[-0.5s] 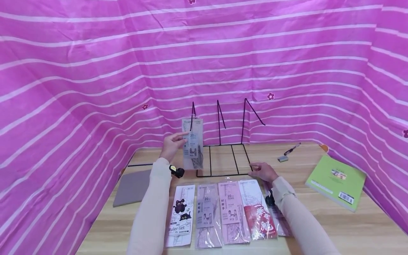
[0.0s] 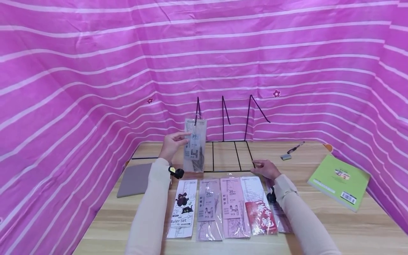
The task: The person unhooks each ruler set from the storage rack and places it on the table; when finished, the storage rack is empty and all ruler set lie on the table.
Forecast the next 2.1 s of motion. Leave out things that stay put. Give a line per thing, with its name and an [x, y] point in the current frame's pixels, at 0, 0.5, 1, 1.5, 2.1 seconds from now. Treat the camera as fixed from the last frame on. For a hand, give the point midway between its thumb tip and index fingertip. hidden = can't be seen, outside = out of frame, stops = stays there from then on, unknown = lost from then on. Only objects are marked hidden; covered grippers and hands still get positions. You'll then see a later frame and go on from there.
grey ruler set in clear packet: [194, 146] [193, 152] [193, 156] [186, 170] [156, 223]
left hand: [187, 136] [186, 144] [184, 147] [178, 158] [149, 205]

